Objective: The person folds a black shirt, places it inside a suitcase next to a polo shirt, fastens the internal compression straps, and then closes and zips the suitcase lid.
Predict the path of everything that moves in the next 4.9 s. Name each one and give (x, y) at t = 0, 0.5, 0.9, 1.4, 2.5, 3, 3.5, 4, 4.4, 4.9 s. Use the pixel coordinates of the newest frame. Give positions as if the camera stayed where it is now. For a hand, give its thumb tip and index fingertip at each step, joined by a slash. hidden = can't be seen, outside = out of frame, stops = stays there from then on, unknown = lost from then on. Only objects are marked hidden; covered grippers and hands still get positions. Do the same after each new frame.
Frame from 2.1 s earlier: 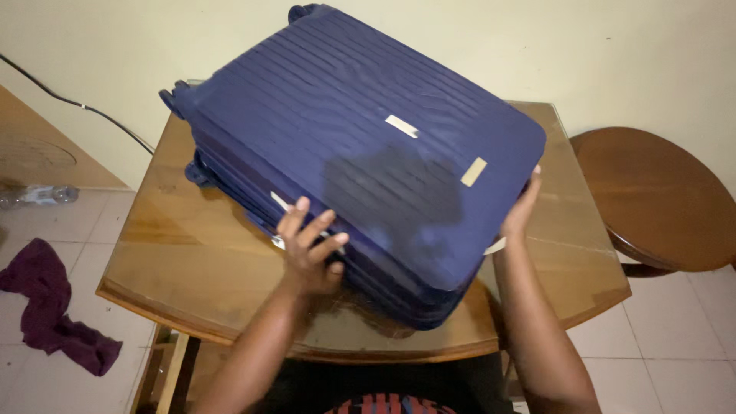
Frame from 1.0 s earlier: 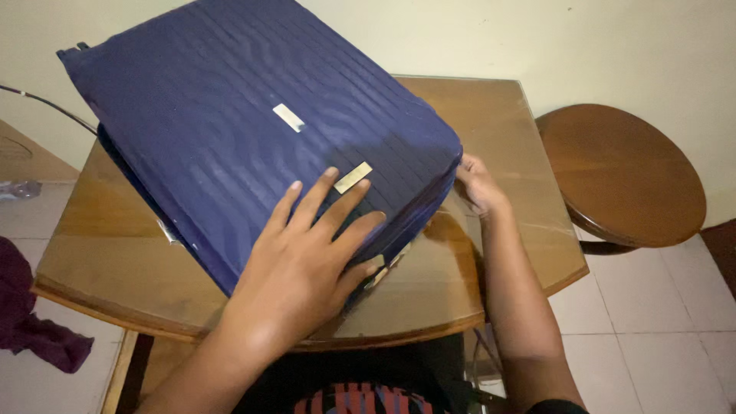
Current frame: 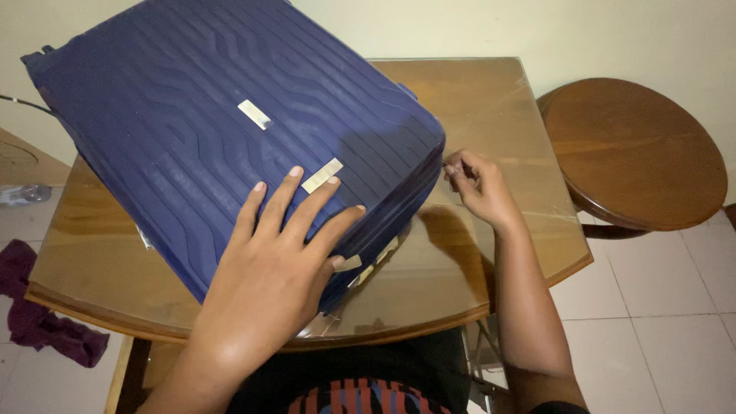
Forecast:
blue hard-shell suitcase: (244, 145) (235, 144) (234, 153) (243, 158) (238, 184) (227, 202) (235, 196) (240, 205) (216, 223) (220, 206)
left hand: (330, 266)/(354, 209) (326, 266)/(351, 210) (325, 270)/(352, 215) (302, 306)/(290, 268) (239, 356)/(264, 286) (245, 348)/(264, 306) (269, 397)/(256, 365) (248, 376)/(244, 363) (238, 391)/(229, 390) (244, 398)/(236, 382)
right hand: (451, 167)/(454, 172) (449, 192)/(448, 193) (434, 222)/(434, 222) (430, 219)/(432, 227) (326, 342)/(324, 334) (261, 401)/(265, 388) (273, 397)/(264, 385) (260, 369)/(230, 374) (169, 353)/(156, 307) (191, 335)/(169, 309)

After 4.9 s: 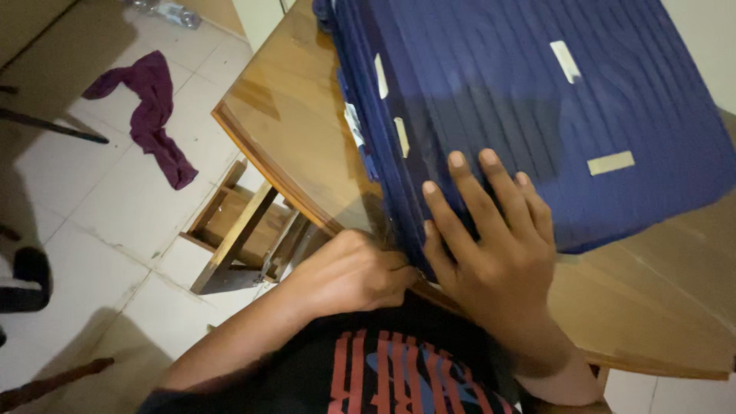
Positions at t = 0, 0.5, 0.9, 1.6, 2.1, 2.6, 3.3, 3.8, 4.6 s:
blue hard-shell suitcase: (517, 121) (511, 114) (509, 105) (512, 109) (509, 100) (515, 93) (530, 83) (549, 69) (555, 47)
left hand: (400, 297)/(398, 281) (388, 261)/(395, 241) (366, 198)/(364, 189) (349, 123)/(343, 121) (338, 70)/(334, 25) (358, 69)/(359, 35) (328, 60)/(334, 49) (335, 82)/(339, 105) (353, 44)/(365, 32)
right hand: (432, 219)/(431, 186) (432, 216)/(433, 189) (435, 225)/(436, 197) (439, 231)/(440, 203) (415, 244)/(476, 204) (504, 232)/(560, 206) (644, 205)/(724, 193) (604, 168)/(625, 145) (431, 119)/(454, 82)

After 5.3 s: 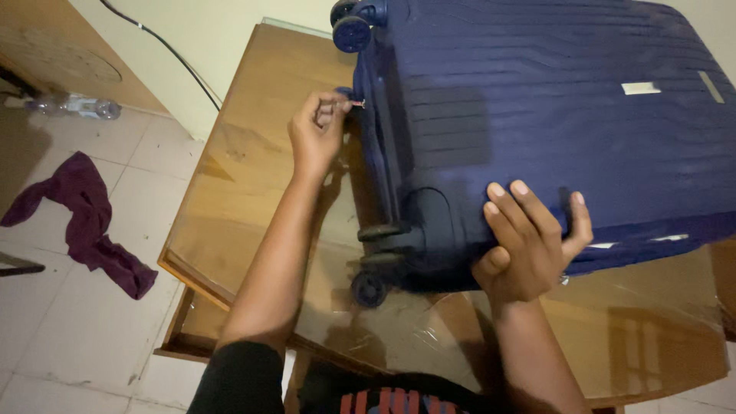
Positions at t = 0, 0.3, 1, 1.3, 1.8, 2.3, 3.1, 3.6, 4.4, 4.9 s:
blue hard-shell suitcase: (550, 138) (528, 135) (495, 132) (493, 133) (502, 128) (529, 156) (520, 151) (521, 157) (473, 140) (468, 132)
left hand: (343, 99)/(345, 96) (343, 117)/(345, 110) (336, 124)/(346, 120) (338, 132)/(351, 124) (326, 83)/(336, 73) (364, 109)/(371, 91) (356, 97)/(352, 101) (355, 85)/(360, 76) (343, 75)/(360, 59) (341, 73)/(358, 59)
right hand: (502, 238)/(485, 208) (498, 236)/(485, 209) (538, 266)/(520, 226) (536, 265)/(520, 229) (541, 244)/(520, 218) (504, 174)/(509, 157) (430, 243)/(434, 208) (373, 116)/(373, 51) (368, 85)/(352, 25) (364, 80)/(353, 25)

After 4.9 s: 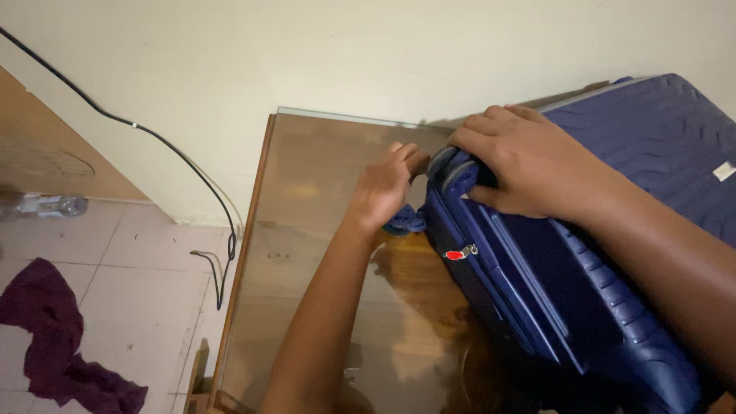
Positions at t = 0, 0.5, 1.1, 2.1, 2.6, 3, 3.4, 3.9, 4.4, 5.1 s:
blue hard-shell suitcase: (604, 244) (612, 250) (630, 249) (635, 248) (650, 242) (648, 238) (647, 236) (644, 234) (634, 242) (644, 241)
left hand: (407, 170)/(426, 155) (410, 187)/(421, 180) (410, 213)/(424, 200) (421, 216)/(430, 203) (419, 205)/(422, 203) (418, 207)/(421, 201) (415, 214)/(426, 206) (411, 212)/(422, 204) (405, 210)/(414, 196) (414, 214)/(426, 204)
right hand: (472, 196)/(454, 141) (480, 191)/(461, 141) (475, 196)/(455, 141) (479, 211)/(440, 148) outside/(570, 394) (558, 382)/(571, 378) (557, 381)/(570, 380) (562, 382)/(569, 383) (548, 411)/(574, 377) outside/(605, 385)

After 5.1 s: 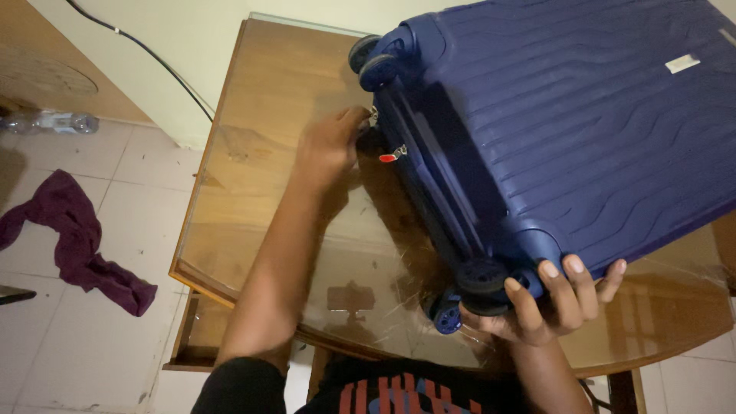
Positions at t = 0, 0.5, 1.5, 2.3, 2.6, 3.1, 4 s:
left hand: (356, 124)/(368, 113) (348, 129)/(365, 117) (348, 128)/(357, 120) (361, 140)/(363, 142) (360, 176)/(372, 157) (369, 181)/(371, 160) (382, 154)/(385, 151)
right hand: (462, 313)/(510, 281) (478, 322)/(506, 286) (451, 316)/(490, 275) (445, 313)/(491, 272) (452, 314)/(489, 270) (452, 306)/(482, 261) (463, 299)/(491, 256)

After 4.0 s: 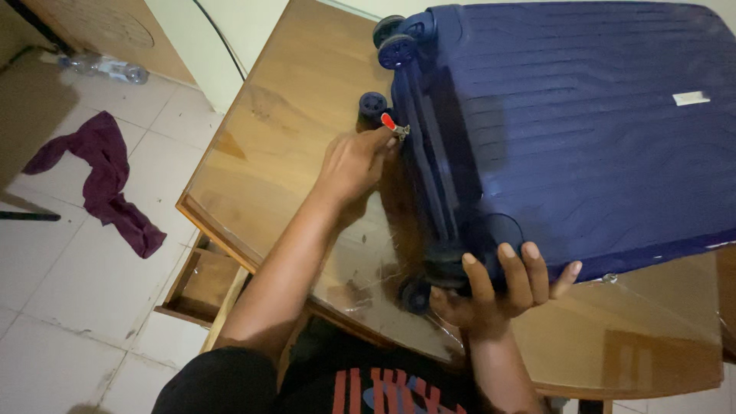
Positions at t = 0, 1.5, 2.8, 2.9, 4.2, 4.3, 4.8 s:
blue hard-shell suitcase: (569, 145) (618, 177) (627, 185) (628, 189) (590, 163) stops
left hand: (387, 141)/(391, 139) (383, 222)/(380, 222) (452, 290)/(445, 285) (455, 291)/(448, 286) (517, 285)/(496, 289) (521, 286)/(503, 281) (511, 287)/(504, 282)
right hand: (433, 290)/(469, 253) (421, 269)/(433, 209) (475, 239)/(520, 196) (526, 258)/(551, 233) (565, 287)/(568, 282) (558, 288)/(559, 282) (554, 281)/(556, 279)

